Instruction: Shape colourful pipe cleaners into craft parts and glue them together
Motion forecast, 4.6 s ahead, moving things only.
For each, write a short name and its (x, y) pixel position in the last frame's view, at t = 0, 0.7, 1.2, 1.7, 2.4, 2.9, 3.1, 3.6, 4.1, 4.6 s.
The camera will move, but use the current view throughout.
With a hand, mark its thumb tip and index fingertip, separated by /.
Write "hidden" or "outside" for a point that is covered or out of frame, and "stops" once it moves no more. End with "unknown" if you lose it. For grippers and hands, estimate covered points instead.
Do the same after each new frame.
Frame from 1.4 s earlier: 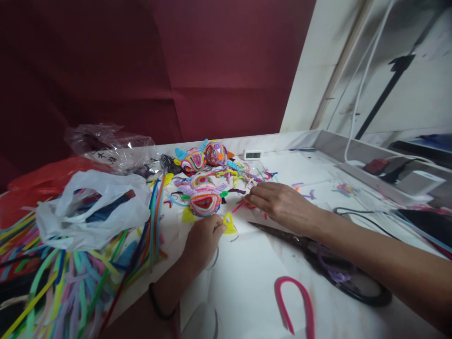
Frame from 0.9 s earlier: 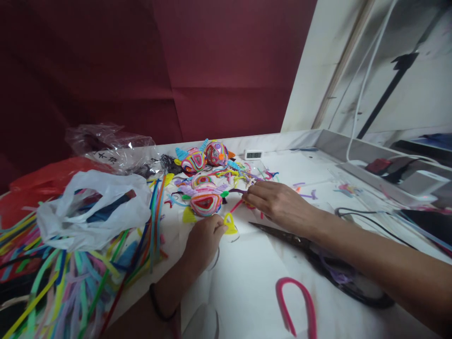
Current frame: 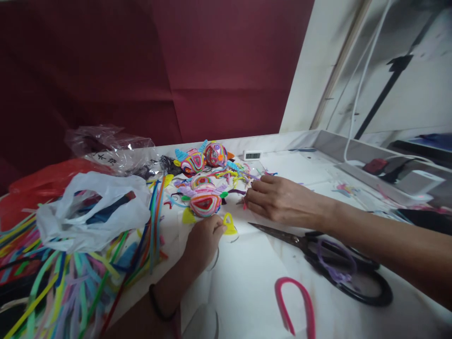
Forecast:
pink pipe cleaner: (244, 205) (270, 215) (262, 224) (262, 221) (258, 216) stops
left hand: (223, 227)/(223, 231) (219, 230)/(217, 233) (247, 226)/(238, 237) (256, 233)/(245, 240) (255, 224)/(249, 227) (256, 221)/(249, 228) (256, 220)/(249, 228) (254, 219)/(248, 228) (252, 218)/(249, 225) (255, 220)/(251, 224)
right hand: (249, 206)/(252, 207) (264, 211)/(268, 215) (261, 220)/(259, 228) (258, 220)/(257, 224) (263, 236)/(261, 227) (260, 232)/(261, 229) (259, 231)/(260, 229) (260, 231)/(261, 227) (258, 235)/(262, 227) (254, 235)/(261, 226)

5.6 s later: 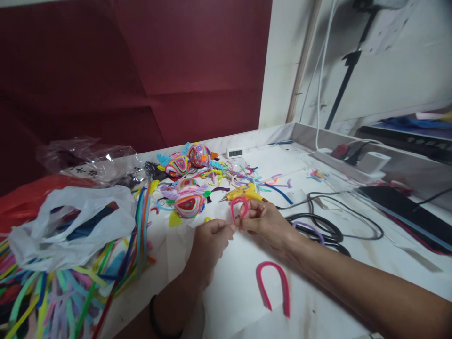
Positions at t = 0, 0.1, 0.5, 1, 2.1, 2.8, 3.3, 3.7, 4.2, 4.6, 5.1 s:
pink pipe cleaner: (239, 209) (239, 208) (239, 208) (239, 209) (238, 210) (226, 204) (210, 202) stops
pink pipe cleaner: (273, 282) (273, 282) (273, 282) (273, 282) (273, 282) (278, 294) (235, 221) (231, 217) (232, 217) (231, 217) (233, 212)
left hand: (234, 226)/(231, 234) (234, 227)/(231, 234) (235, 228)/(232, 238) (234, 227)/(233, 236) (229, 226)/(230, 232) (220, 218)/(219, 222) (205, 215)/(206, 218) stops
right hand: (234, 225)/(243, 215) (235, 226)/(243, 215) (234, 226)/(244, 217) (235, 229)/(242, 217) (232, 222)/(237, 217) (265, 271)/(270, 285) (237, 209)/(235, 216) (235, 205)/(231, 209) (235, 207)/(233, 210) (234, 208)/(232, 212) (234, 202)/(234, 207)

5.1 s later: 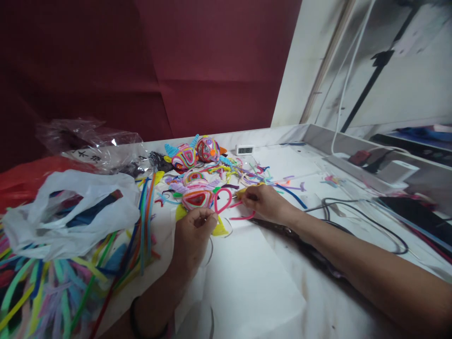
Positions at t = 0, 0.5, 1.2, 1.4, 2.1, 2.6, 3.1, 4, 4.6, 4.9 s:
pink pipe cleaner: (222, 200) (223, 200) (222, 215) (217, 235) (209, 248) stops
pink pipe cleaner: (244, 211) (245, 209) (248, 209) (248, 210) (248, 212) (247, 209) (249, 209) (252, 208) (244, 197) (245, 195)
left hand: (217, 215)/(216, 219) (217, 215)/(216, 219) (210, 229)/(207, 235) (203, 248)/(199, 253) (188, 248)/(187, 257) (196, 214)/(199, 219) (203, 206)/(208, 209) (237, 200)/(231, 204) (234, 196)/(232, 201) (235, 195)/(229, 201)

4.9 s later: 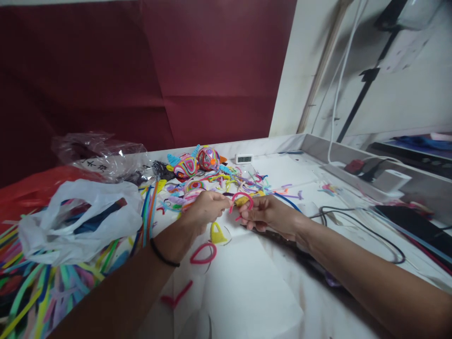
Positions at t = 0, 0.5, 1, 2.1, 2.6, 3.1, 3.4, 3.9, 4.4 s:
pink pipe cleaner: (242, 204) (241, 200) (241, 199) (241, 200) (242, 200) (243, 200) (243, 201) (243, 201) (242, 194)
left hand: (233, 203)/(227, 209) (234, 199)/(233, 203) (234, 200)/(232, 204) (234, 202)/(234, 207) (234, 203)/(235, 208) (234, 203)/(236, 208) (235, 204)/(237, 209) (236, 204)/(236, 208) (227, 195)/(228, 194)
right hand: (239, 216)/(244, 217) (235, 212)/(239, 210) (236, 209)/(239, 209) (234, 214)/(240, 207) (232, 213)/(242, 204) (233, 213)/(243, 203) (233, 213)/(244, 202) (234, 212)/(245, 200) (234, 207)/(245, 191)

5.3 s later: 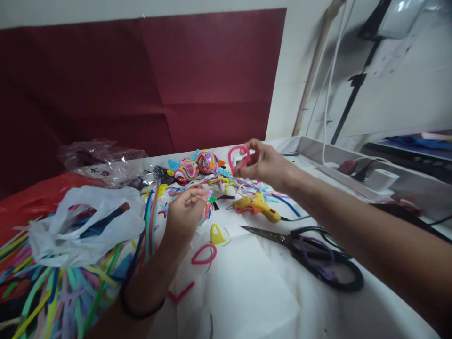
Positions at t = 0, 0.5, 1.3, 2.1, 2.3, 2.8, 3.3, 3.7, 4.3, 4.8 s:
pink pipe cleaner: (238, 159) (239, 220) (239, 234) (240, 232) (239, 232) (237, 231) (239, 231) stops
left hand: (208, 198)/(206, 196) (233, 209)/(232, 211) (233, 218)/(234, 226) (233, 231)/(231, 240) (235, 234)/(231, 245) (233, 231)/(230, 243) (233, 232)/(230, 245) (235, 234)/(231, 246) (237, 247)/(235, 249) (237, 246)/(235, 248)
right hand: (233, 173)/(243, 155) (242, 238)/(243, 215) (244, 255)/(240, 226) (244, 253)/(242, 225) (242, 252)/(242, 226) (240, 250)/(241, 226) (238, 255)/(238, 225) (234, 255)/(239, 225) (238, 250)/(241, 224) (239, 251)/(243, 224)

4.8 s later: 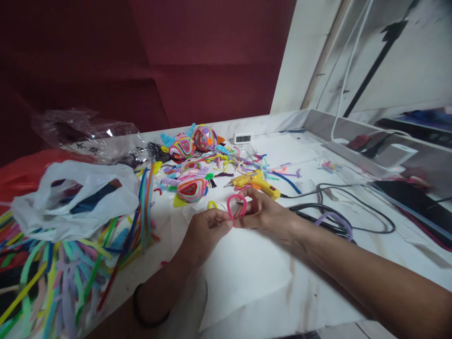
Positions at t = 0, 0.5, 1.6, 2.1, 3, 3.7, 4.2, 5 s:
right hand: (234, 227)/(239, 201) (233, 225)/(240, 200) (231, 220)/(237, 216) (232, 220)/(238, 217) (230, 220)/(238, 220) (230, 219)/(238, 221) (229, 214)/(240, 221) (230, 214)/(240, 220)

